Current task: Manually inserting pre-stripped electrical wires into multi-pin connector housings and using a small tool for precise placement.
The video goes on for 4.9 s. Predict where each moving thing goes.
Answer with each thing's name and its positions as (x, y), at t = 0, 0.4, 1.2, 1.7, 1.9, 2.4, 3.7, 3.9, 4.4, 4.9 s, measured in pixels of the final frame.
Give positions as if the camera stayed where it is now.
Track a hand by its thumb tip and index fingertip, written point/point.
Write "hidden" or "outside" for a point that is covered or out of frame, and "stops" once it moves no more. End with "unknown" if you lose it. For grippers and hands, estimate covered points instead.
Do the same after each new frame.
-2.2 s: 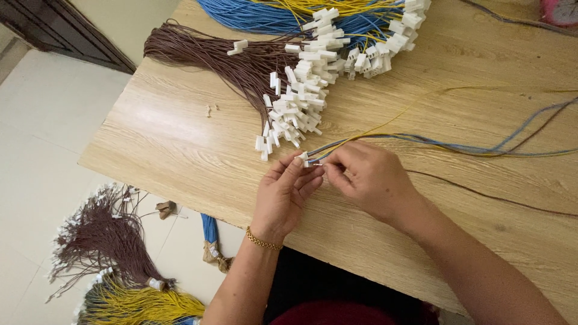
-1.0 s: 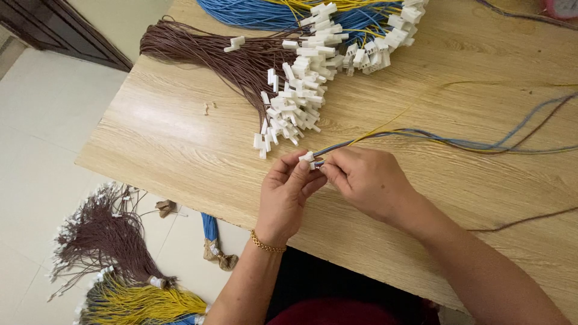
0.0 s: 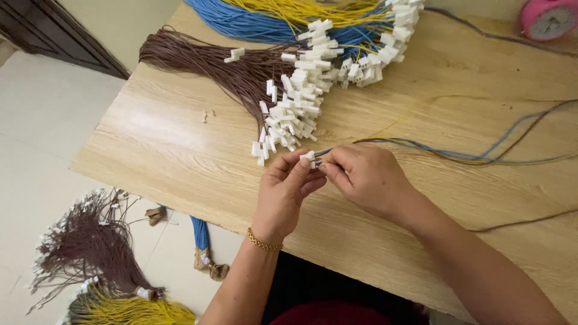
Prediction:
blue, yellow and brown wire harness with white connectors: (415, 145) (412, 150) (429, 154) (424, 159) (430, 164) (443, 167) (442, 164) (442, 163) (444, 163) (459, 161)
single brown wire: (477, 230) (459, 222) (473, 235) (473, 234) (486, 238) (496, 225) (487, 213) (490, 215) (488, 211) (507, 218)
right hand: (324, 167)/(332, 165) (318, 165)/(324, 163) (321, 171)/(325, 169) (314, 168)/(320, 169) (318, 169)/(323, 169) (336, 170)/(341, 163) (333, 177)/(336, 166) (333, 176)/(335, 165) (330, 177)/(336, 169) (354, 168)/(366, 165)

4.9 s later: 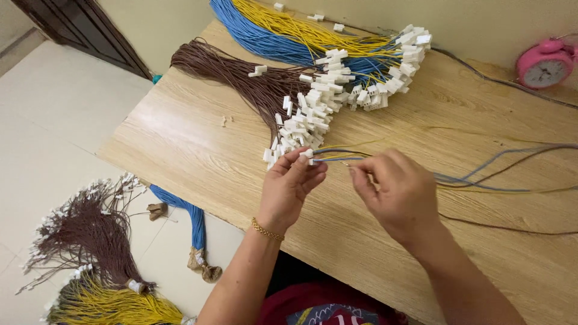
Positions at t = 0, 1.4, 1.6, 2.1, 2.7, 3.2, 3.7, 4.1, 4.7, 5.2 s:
blue, yellow and brown wire harness with white connectors: (439, 178) (429, 168) (428, 168) (426, 167) (428, 168) (428, 167) (429, 168) (429, 165) (426, 163) (422, 163)
single brown wire: (470, 223) (460, 215) (459, 216) (457, 219) (462, 222) (466, 224) (465, 224) (462, 222) (458, 222) (455, 223)
left hand: (304, 157)/(309, 150) (316, 162)/(321, 154) (316, 161)/(321, 154) (316, 160)/(320, 154) (317, 158)/(323, 153) (315, 160)/(322, 154) (317, 160)/(324, 156) (316, 162)/(324, 155) (319, 164)/(324, 157) (317, 166)/(320, 162)
right hand: (349, 173)/(360, 171) (340, 171)/(347, 171) (339, 172)/(345, 172) (342, 170)/(347, 170) (350, 167)/(356, 170) (354, 162)/(353, 172) (348, 169)/(351, 175) (344, 172)/(352, 170) (339, 172)/(343, 170) (335, 175)/(338, 173)

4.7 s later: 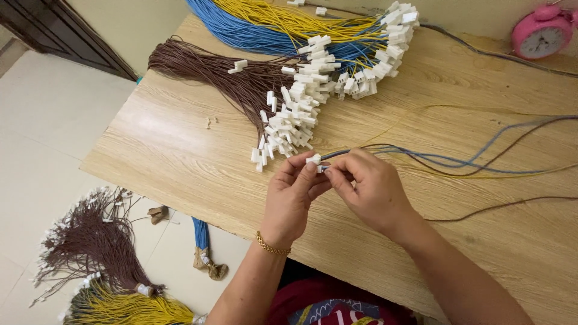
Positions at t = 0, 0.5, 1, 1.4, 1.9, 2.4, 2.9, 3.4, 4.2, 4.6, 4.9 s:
single brown wire: (456, 219) (453, 220) (452, 223) (449, 217) (447, 217) (454, 225) (462, 218) (463, 228) (466, 230) (468, 229) (471, 229)
left hand: (309, 165)/(314, 156) (307, 166)/(310, 161) (303, 168)/(308, 161) (301, 174)/(303, 164) (298, 174)/(300, 165) (309, 166)/(311, 159) (296, 154)/(302, 146) (305, 158)/(312, 150) (308, 160)/(315, 152) (308, 161)/(316, 153) (313, 163)/(318, 154)
right hand: (328, 173)/(334, 170) (325, 175)/(329, 172) (326, 180)/(328, 173) (319, 183)/(324, 177) (316, 182)/(319, 175) (329, 181)/(334, 175) (343, 167)/(346, 164) (334, 174)/(339, 164) (340, 175)/(345, 168) stops

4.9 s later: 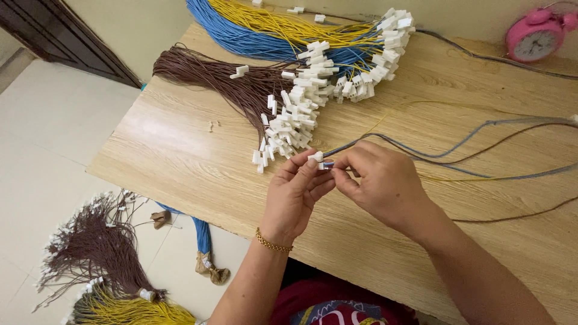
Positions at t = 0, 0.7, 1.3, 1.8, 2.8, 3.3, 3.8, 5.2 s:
single brown wire: (464, 221) (458, 223) (457, 222) (456, 222) (459, 221) (459, 223) (452, 221) (448, 224)
left hand: (310, 161)/(316, 153) (309, 165)/(314, 156) (309, 166)/(313, 157) (306, 166)/(311, 156) (308, 168)/(314, 158) (310, 168)/(315, 158) (305, 169)/(311, 159) (295, 170)/(303, 162)
right hand: (336, 173)/(340, 165) (331, 178)/(336, 172) (328, 176)/(336, 172) (329, 180)/(338, 174) (332, 181)/(340, 175) (330, 180)/(336, 174) (325, 182)/(332, 177) (317, 188)/(325, 182)

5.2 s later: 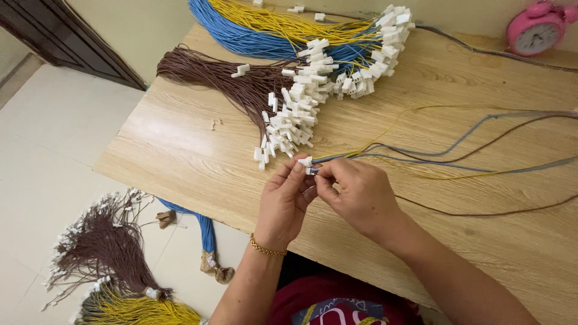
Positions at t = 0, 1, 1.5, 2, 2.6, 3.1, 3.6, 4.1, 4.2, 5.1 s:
blue, yellow and brown wire harness with white connectors: (419, 156) (407, 158) (410, 163) (410, 161) (411, 160) (412, 161) (401, 168) (374, 171) stops
single brown wire: (447, 215) (445, 216) (444, 212) (440, 208) (440, 208) (441, 209) (441, 204) (405, 195) stops
left hand: (296, 166)/(305, 157) (287, 155)/(300, 153) (289, 157)/(302, 158) (294, 160)/(304, 152) (296, 166)/(304, 159) (296, 167)/(302, 160) (276, 160)/(282, 151) (261, 156)/(268, 149) (263, 158)/(267, 149) (265, 157)/(272, 150)
right hand: (318, 182)/(325, 176) (329, 179)/(333, 174) (319, 170)/(324, 164) (316, 171)/(321, 167) (314, 179)/(322, 172) (314, 174)/(319, 171) (302, 157)/(305, 145) (289, 162)/(293, 161) (287, 165)/(290, 166) (299, 160)/(304, 161)

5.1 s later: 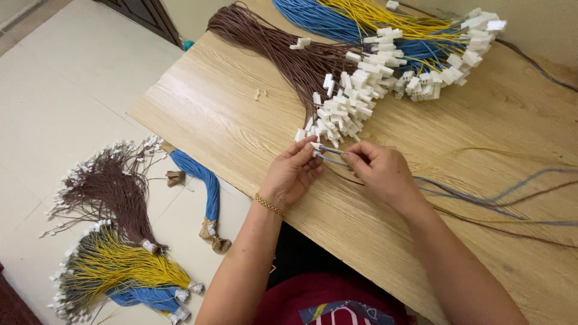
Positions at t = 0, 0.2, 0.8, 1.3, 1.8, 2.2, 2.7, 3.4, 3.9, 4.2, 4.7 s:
blue, yellow and brown wire harness with white connectors: (426, 183) (438, 180) (420, 173) (433, 175) (418, 181) (417, 173) (418, 173) (416, 174) (428, 173) (423, 176) (444, 191)
single brown wire: (452, 215) (464, 217) hidden hidden (439, 213) (429, 197) (426, 200) (435, 194) (441, 190) (440, 190) (460, 202)
small white plastic clip: (266, 93) (266, 93) (266, 93) (283, 112) (305, 137) (327, 162) (325, 162) (336, 158) hidden hidden hidden
left hand: (307, 145)/(315, 138) (298, 143)/(305, 139) (297, 149)/(304, 145) (298, 149)/(303, 146) (299, 152)/(304, 149) (296, 150)/(302, 148) (297, 146)/(306, 147) (302, 154)/(307, 150) (313, 178)/(318, 171) (315, 173)/(317, 158) (324, 164)/(330, 156)
right hand: (346, 156)/(348, 157) (359, 158)/(363, 154) (265, 91)/(265, 85) (287, 97)/(293, 97) (343, 157)/(341, 152) (332, 168)/(326, 157) (329, 169)/(323, 162) (337, 168)/(338, 157) (351, 158)/(355, 151) (343, 169)/(347, 166) (353, 175)/(358, 172)

